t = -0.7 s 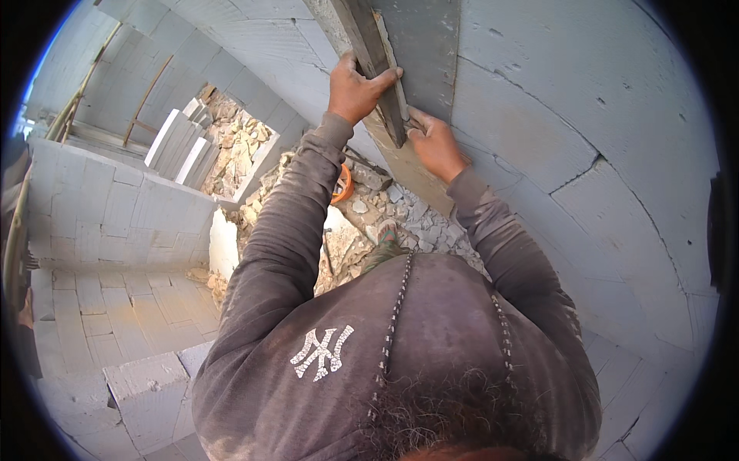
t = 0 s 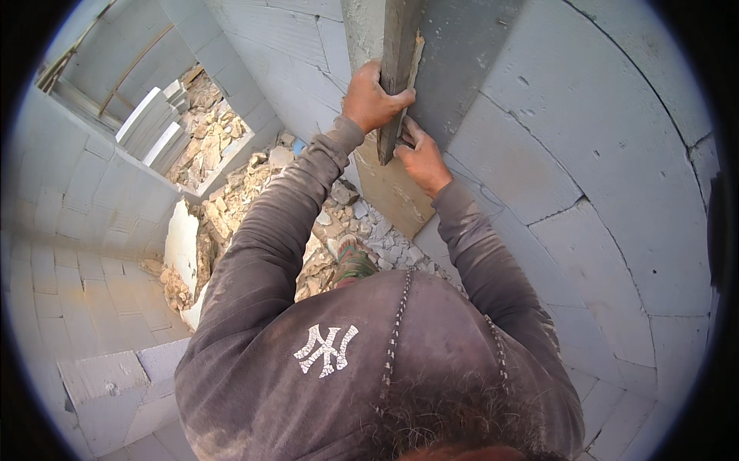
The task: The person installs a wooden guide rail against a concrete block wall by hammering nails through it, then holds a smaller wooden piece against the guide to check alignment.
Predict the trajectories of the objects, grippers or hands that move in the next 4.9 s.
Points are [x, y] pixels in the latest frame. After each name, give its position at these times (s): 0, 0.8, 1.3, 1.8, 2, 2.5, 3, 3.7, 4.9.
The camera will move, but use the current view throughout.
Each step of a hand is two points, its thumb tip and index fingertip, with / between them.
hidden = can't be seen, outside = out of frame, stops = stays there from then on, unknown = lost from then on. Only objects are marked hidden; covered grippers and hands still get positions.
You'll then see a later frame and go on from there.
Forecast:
long wooden guide rail: [396, 58] [402, 19] outside outside outside outside [400, 75] [400, 75] hidden
left hand: [412, 92]/[390, 75] [408, 88]/[390, 66] [409, 60]/[382, 40] [406, 58]/[379, 41] [406, 57]/[375, 34] [412, 78]/[370, 35] [300, 268]/[298, 265] [296, 305]/[300, 304] [294, 289]/[296, 290]
right hand: [399, 149]/[402, 120] [397, 123]/[408, 105] [391, 119]/[405, 106] [391, 117]/[405, 102] [384, 136]/[397, 118] [402, 247]/[406, 238] [448, 309]/[448, 313] [381, 231]/[382, 235] [349, 198]/[352, 202]

